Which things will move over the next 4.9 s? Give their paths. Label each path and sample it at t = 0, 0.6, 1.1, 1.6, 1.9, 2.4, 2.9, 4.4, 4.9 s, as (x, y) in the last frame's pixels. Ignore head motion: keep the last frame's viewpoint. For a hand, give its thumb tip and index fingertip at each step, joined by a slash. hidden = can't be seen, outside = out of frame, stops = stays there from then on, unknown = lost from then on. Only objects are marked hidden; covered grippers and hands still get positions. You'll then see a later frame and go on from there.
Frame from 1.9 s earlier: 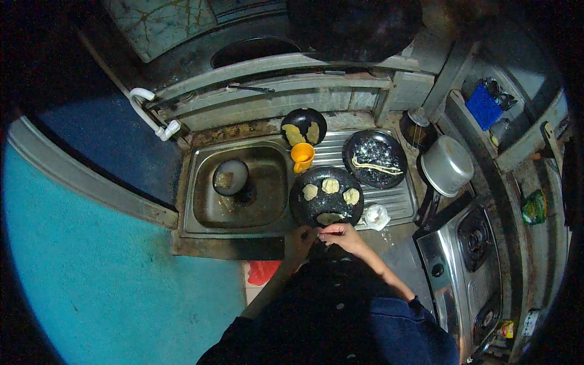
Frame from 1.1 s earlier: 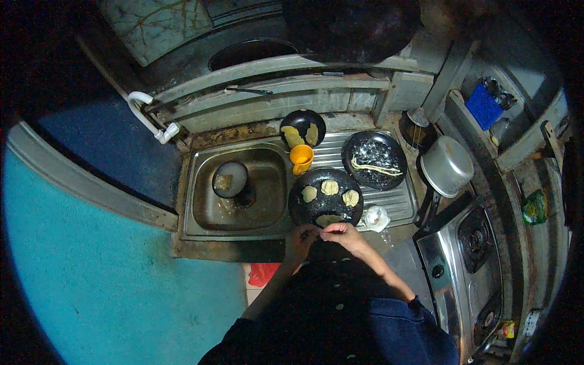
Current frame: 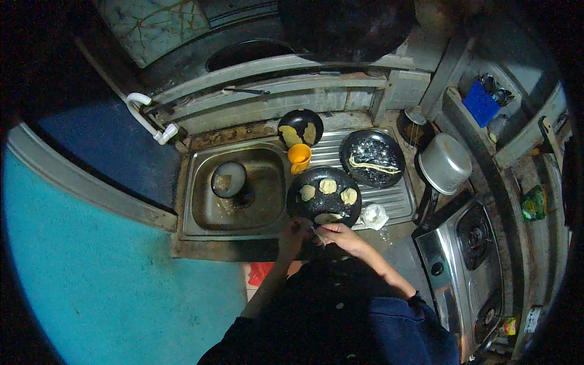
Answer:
thin dough strip: (316, 234) (323, 237) (320, 233) (323, 234) (322, 230) (329, 229) (328, 231) (328, 222) (326, 221)
left hand: (307, 224)/(308, 223) (315, 239)/(312, 225) (313, 235)/(313, 229) (301, 226)/(302, 228) (299, 228)/(301, 228) (312, 232)/(307, 224) (324, 236)/(321, 232) (318, 232)/(321, 231) (321, 231)/(319, 228)
right hand: (320, 234)/(315, 235) (321, 230)/(317, 235) (324, 236)/(323, 230) (328, 229)/(323, 240) (334, 233)/(331, 231) (336, 228)/(333, 223) (333, 232)/(332, 218) (332, 221)/(329, 214) (334, 219)/(330, 214)

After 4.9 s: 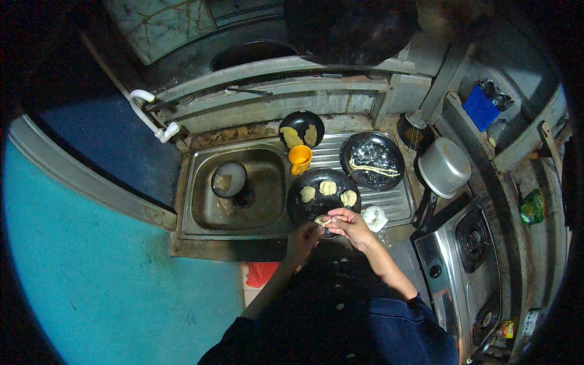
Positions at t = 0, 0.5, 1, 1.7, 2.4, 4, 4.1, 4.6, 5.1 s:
left hand: (322, 232)/(319, 228) (315, 229)/(314, 229) (314, 229)/(314, 226) (311, 223)/(311, 240) (319, 225)/(320, 223) (320, 219)/(318, 222) (320, 216)/(319, 223) (320, 223)/(319, 219) (323, 220)/(319, 217)
right hand: (334, 220)/(331, 215) (326, 226)/(323, 224) (327, 218)/(322, 231) (326, 228)/(327, 221) (335, 219)/(331, 216) (326, 222)/(328, 218) (327, 220)/(328, 216) (337, 212)/(335, 211) (328, 219)/(329, 219)

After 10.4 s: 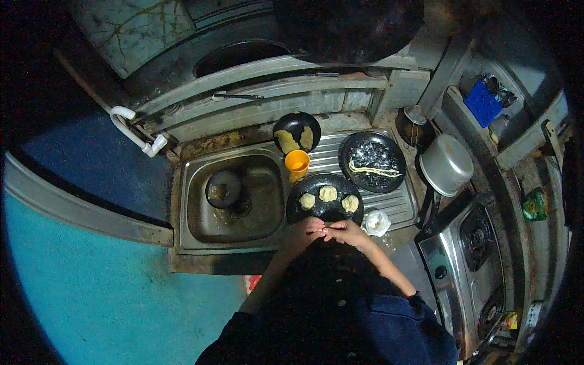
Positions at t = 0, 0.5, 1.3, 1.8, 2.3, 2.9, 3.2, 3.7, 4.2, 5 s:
left hand: (322, 232)/(320, 226) (320, 226)/(318, 226) (320, 228)/(319, 227) (315, 223)/(315, 221) (328, 236)/(329, 227) (319, 229)/(318, 234) (312, 227)/(312, 227) (324, 231)/(322, 226) (307, 219)/(308, 215) (307, 226)/(303, 221)
right hand: (326, 231)/(326, 235) (327, 232)/(328, 229) (325, 228)/(324, 233) (324, 231)/(323, 230) (327, 228)/(326, 230) (329, 233)/(329, 229) (331, 230)/(330, 228) (329, 230)/(328, 230) (332, 232)/(331, 229) (339, 231)/(334, 225)

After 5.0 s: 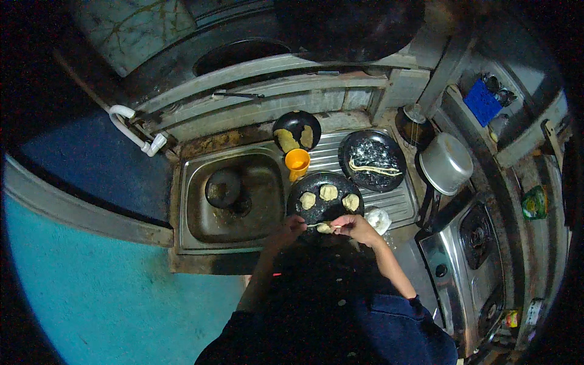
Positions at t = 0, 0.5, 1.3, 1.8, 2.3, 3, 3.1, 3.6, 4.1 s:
left hand: (305, 226)/(301, 221) (329, 234)/(326, 221) (323, 228)/(323, 230) (324, 227)/(322, 228) (326, 227)/(325, 227) (322, 224)/(322, 230) (322, 225)/(322, 230) (326, 229)/(325, 225) (320, 220)/(321, 215)

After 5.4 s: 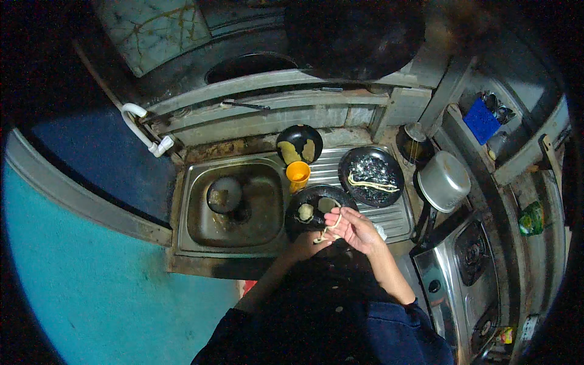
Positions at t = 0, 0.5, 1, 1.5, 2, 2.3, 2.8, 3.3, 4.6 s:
thin dough strip: (332, 226) (349, 220) (386, 178) (368, 196) (363, 193) (361, 192) (364, 195) hidden (358, 188)
left hand: (331, 243)/(329, 236) (324, 240)/(325, 236) (317, 241)/(316, 237) (315, 241)/(313, 237) (316, 243)/(313, 239) (315, 243)/(313, 240) (309, 244)/(308, 239) (299, 240)/(298, 235) (305, 230)/(299, 223)
right hand: (346, 209)/(335, 210) (377, 202)/(375, 198) (394, 167)/(393, 163) (393, 194)/(394, 193) (356, 192)/(355, 190) (363, 191)/(364, 190) (350, 197)/(345, 189) (343, 188)/(347, 184) (359, 188)/(360, 185)

